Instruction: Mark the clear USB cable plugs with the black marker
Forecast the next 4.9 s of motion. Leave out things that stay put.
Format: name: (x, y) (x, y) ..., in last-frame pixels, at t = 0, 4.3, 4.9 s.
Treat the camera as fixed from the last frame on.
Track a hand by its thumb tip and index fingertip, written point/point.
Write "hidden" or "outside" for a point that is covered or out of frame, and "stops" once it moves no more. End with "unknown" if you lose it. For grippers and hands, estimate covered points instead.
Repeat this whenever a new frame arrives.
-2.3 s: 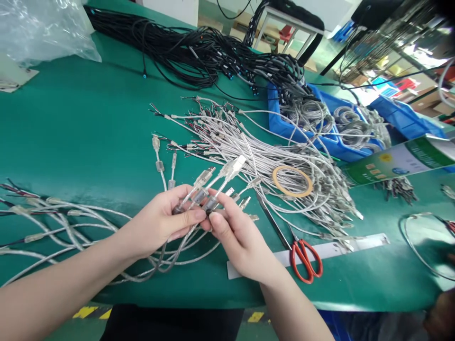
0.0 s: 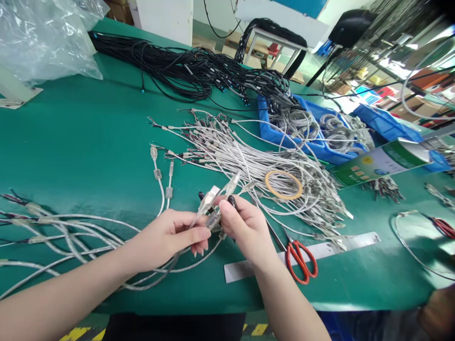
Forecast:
black marker: (230, 202) (245, 198) (238, 197)
bunch of silver USB cables: (203, 218) (211, 225) (196, 224)
right hand: (223, 200)/(213, 205) (234, 201)/(223, 202) (229, 194)/(226, 206)

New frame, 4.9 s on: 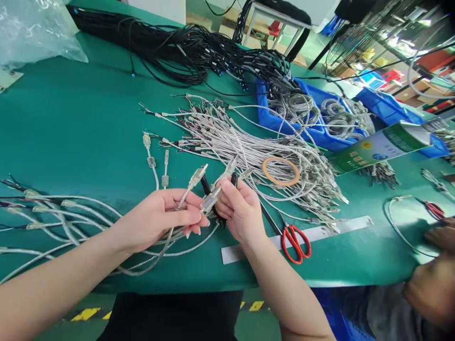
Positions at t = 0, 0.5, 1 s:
black marker: (233, 181) (215, 192) (214, 189)
left hand: (206, 214)/(202, 210) (204, 204)/(200, 206) (204, 207)/(202, 215)
right hand: (224, 179)/(222, 191) (217, 185)/(202, 183) (220, 182)/(213, 202)

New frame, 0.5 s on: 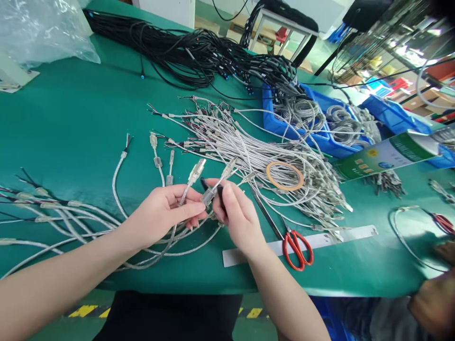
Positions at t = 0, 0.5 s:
right hand: (222, 188)/(207, 185) (225, 185)/(216, 204)

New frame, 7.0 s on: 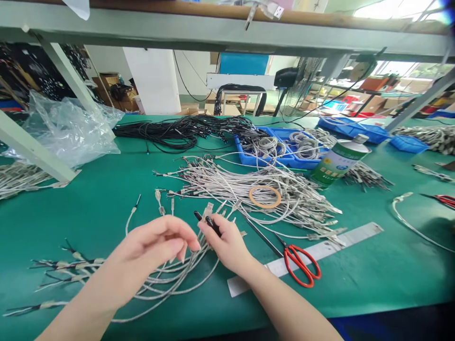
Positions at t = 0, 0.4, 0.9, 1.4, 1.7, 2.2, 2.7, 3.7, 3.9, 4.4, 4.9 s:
black marker: (213, 225) (219, 213) (202, 221) (198, 219) (192, 226) (212, 217) (195, 224) (200, 219) (197, 227) (215, 216) (202, 220)
silver USB cable with clear plug: hidden (203, 233) (196, 227) (199, 232) stops
right hand: (200, 224)/(208, 234) (210, 209)/(207, 219) (205, 219)/(197, 216) (203, 222)/(203, 234) (197, 229)/(196, 234) (203, 218)/(203, 225) (192, 236)/(192, 226) (203, 225)/(200, 226) (195, 239)/(194, 223) (203, 217)/(203, 223) (202, 220)/(196, 223)

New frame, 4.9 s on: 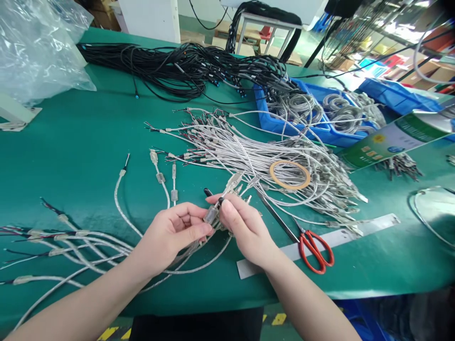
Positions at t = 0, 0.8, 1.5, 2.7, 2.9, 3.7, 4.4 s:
black marker: (219, 203) (210, 208) (215, 214) (231, 199) (231, 199) (242, 196) (253, 192)
silver USB cable with clear plug: (161, 177) (161, 177) (161, 177) (161, 177) (161, 177) (171, 180) (180, 183)
silver USB cable with clear plug: (174, 195) (174, 195) (174, 195) (174, 195) (174, 195) (173, 188) (173, 182)
left hand: (214, 223)/(209, 218) (213, 224)/(213, 231) (211, 223)/(205, 220) (215, 235)/(220, 222) (215, 236)/(221, 224) (199, 208)/(201, 202) (185, 191)/(174, 175)
right hand: (221, 205)/(208, 204) (217, 219)/(208, 210) (211, 227)/(203, 211) (222, 200)/(214, 207) (222, 201)/(215, 210) (231, 192)/(243, 209) (242, 190)/(239, 191)

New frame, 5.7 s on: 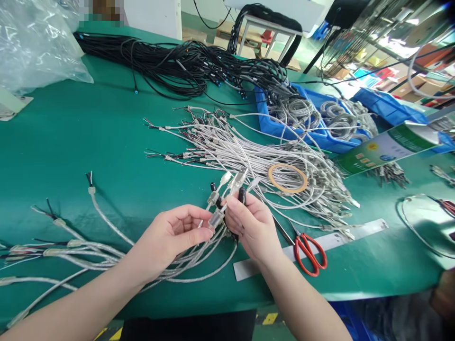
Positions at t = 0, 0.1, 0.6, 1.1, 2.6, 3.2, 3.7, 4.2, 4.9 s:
black marker: (241, 197) (239, 197) (214, 213) (215, 216) (232, 201) (223, 197) (205, 217) (215, 224) (235, 199)
silver USB cable with clear plug: (216, 219) (214, 219) (209, 216) (212, 218) (215, 219) (215, 218) (207, 216) (208, 214) (215, 218)
left hand: (214, 230)/(212, 218) (214, 226)/(210, 218) (206, 223)/(207, 217) (206, 228)/(210, 222) (209, 224)/(206, 242) (213, 226)/(209, 224) (203, 224)/(202, 224) (206, 224)/(202, 223) (211, 226)/(209, 252)
right hand: (229, 196)/(227, 208) (230, 196)/(229, 211) (211, 229)/(208, 210) (217, 219)/(214, 217) (224, 204)/(213, 201) (226, 201)/(217, 211) (207, 226)/(204, 213) (209, 223)/(205, 207) (225, 198)/(215, 203)

